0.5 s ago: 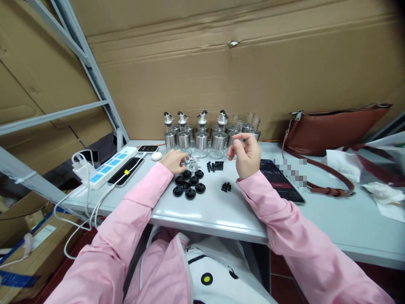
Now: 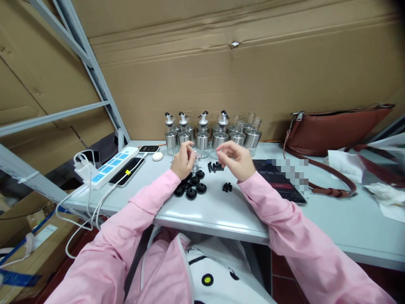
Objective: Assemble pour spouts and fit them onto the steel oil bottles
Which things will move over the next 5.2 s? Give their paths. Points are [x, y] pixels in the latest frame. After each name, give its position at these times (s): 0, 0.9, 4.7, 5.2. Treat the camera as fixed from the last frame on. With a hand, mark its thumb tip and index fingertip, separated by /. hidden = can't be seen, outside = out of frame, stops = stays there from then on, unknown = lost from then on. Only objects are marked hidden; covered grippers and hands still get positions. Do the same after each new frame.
silver pour spout body: [192, 152] [210, 161] hidden hidden
left hand: [192, 153]/[194, 145] [211, 172]/[209, 161] unknown

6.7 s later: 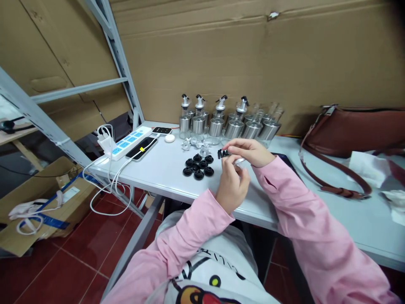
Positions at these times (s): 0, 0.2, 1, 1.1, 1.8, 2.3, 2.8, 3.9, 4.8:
silver pour spout body: [239, 164] [239, 164] [242, 165] [239, 164] [230, 158] [235, 151] [225, 150] [225, 148] [236, 145]
small black spout tip cap: hidden hidden hidden hidden hidden hidden hidden [232, 155] [245, 138]
left hand: [244, 169]/[242, 157] [243, 170]/[243, 158] [244, 169]/[248, 165] [242, 167]/[243, 162] [233, 169]/[230, 159] [233, 160]/[237, 154] [227, 158]/[227, 149] [223, 158]/[226, 147] [227, 158]/[238, 148]
right hand: [226, 149]/[224, 150] [227, 149]/[225, 148] [231, 146]/[227, 146] [232, 145]/[227, 147] [232, 149]/[231, 148] [241, 133]/[240, 140] [232, 166]/[235, 168] [229, 159]/[230, 158] [249, 138]/[244, 137]

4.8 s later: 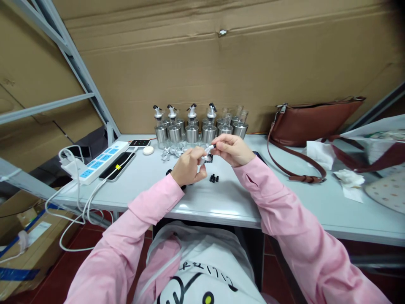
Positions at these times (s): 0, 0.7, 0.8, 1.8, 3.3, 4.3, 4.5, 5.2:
silver pour spout body: [208, 153] [207, 155] [208, 155] [215, 144] [211, 149] [215, 146] [214, 145] [197, 170]
small black spout tip cap: [215, 145] [215, 146] [215, 146] [222, 136] [215, 140] [219, 136] [219, 136] hidden
left hand: [202, 166]/[209, 156] [203, 165]/[209, 158] [204, 166]/[209, 159] [187, 159]/[189, 155] [195, 171]/[200, 166] [220, 182]/[224, 180] [213, 175]/[212, 172] [179, 167]/[177, 169]
right hand: [216, 145]/[214, 144] [216, 144]/[208, 149] [215, 144]/[208, 150] [216, 142]/[210, 141] [210, 145]/[209, 147] [211, 142]/[213, 145] [210, 140]/[212, 144] [190, 162]/[188, 164]

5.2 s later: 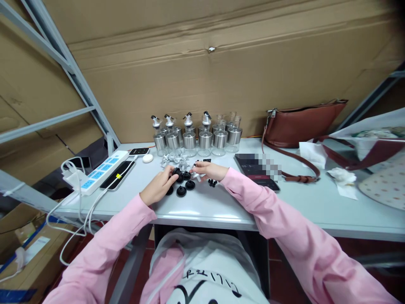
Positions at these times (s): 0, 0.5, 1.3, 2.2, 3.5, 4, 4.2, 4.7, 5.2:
silver pour spout body: [196, 175] [195, 176] [190, 177] [217, 151] [218, 150] [216, 147] [216, 144] [208, 149] [207, 150]
black ribbed round stopper: [177, 172] [178, 172] [179, 171] [204, 156] [202, 158] [204, 158] [203, 158] [203, 153] [204, 157]
left hand: [178, 174]/[177, 175] [180, 173]/[177, 175] [180, 171]/[179, 171] [200, 166]/[205, 162] [194, 158]/[197, 156] [197, 161]/[201, 159] [197, 162]/[199, 159] [196, 160]/[199, 156] [201, 164]/[202, 147]
right hand: [189, 168]/[187, 170] [186, 170]/[185, 171] [186, 173]/[191, 173] [213, 144]/[213, 146] [217, 143]/[214, 148] [218, 137]/[214, 145] [218, 137]/[214, 141] [212, 144]/[210, 146] [209, 147]/[207, 149]

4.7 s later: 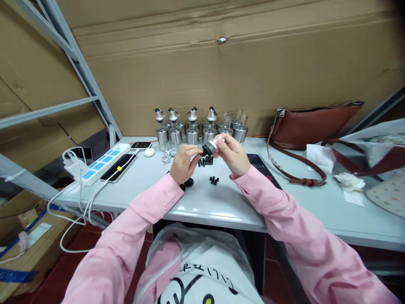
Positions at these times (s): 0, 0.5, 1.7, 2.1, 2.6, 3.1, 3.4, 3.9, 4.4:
silver pour spout body: [213, 145] [211, 147] [211, 151] [210, 148] [206, 145] [197, 145] [194, 154] [194, 156] [190, 155]
black ribbed round stopper: [207, 149] [208, 154] [207, 155] [207, 152] [205, 149] [197, 149] [194, 157] [194, 159] [190, 158]
left hand: [200, 156]/[202, 153] [205, 161]/[207, 143] [205, 158]/[208, 148] [204, 155]/[209, 144] [204, 150]/[208, 142] [196, 153]/[195, 155] [193, 160]/[192, 160] [192, 161]/[191, 161] [188, 159]/[188, 158]
right hand: [217, 140]/[215, 143] [214, 143]/[212, 146] [210, 146]/[210, 149] [211, 143]/[209, 146] [205, 151]/[206, 147] [196, 151]/[201, 148] [196, 160]/[196, 153] stops

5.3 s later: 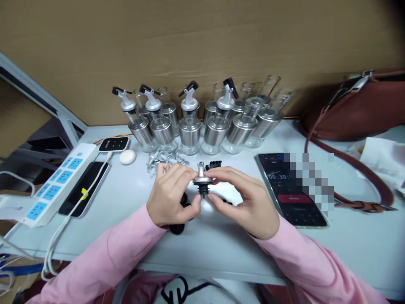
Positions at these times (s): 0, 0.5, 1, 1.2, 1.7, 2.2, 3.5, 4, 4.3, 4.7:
silver pour spout body: [202, 176] [196, 178] [196, 186] [197, 188] [199, 186] [203, 184] [205, 188] stops
black ribbed round stopper: [203, 187] [197, 188] [198, 196] [198, 197] [200, 196] [203, 194] [204, 198] stops
left hand: [198, 192]/[200, 179] [194, 192]/[193, 183] [194, 198]/[189, 197] [196, 199]/[189, 199] [197, 197]/[196, 187] [199, 197]/[201, 183] [203, 199]/[206, 189] stops
right hand: [209, 193]/[202, 178] [204, 191]/[195, 177] [204, 197]/[197, 186] [203, 199]/[197, 189] [205, 199]/[200, 185] [203, 197]/[208, 190] [218, 175]/[213, 165] [218, 174]/[215, 172] [220, 173]/[217, 170] [220, 173]/[216, 168]

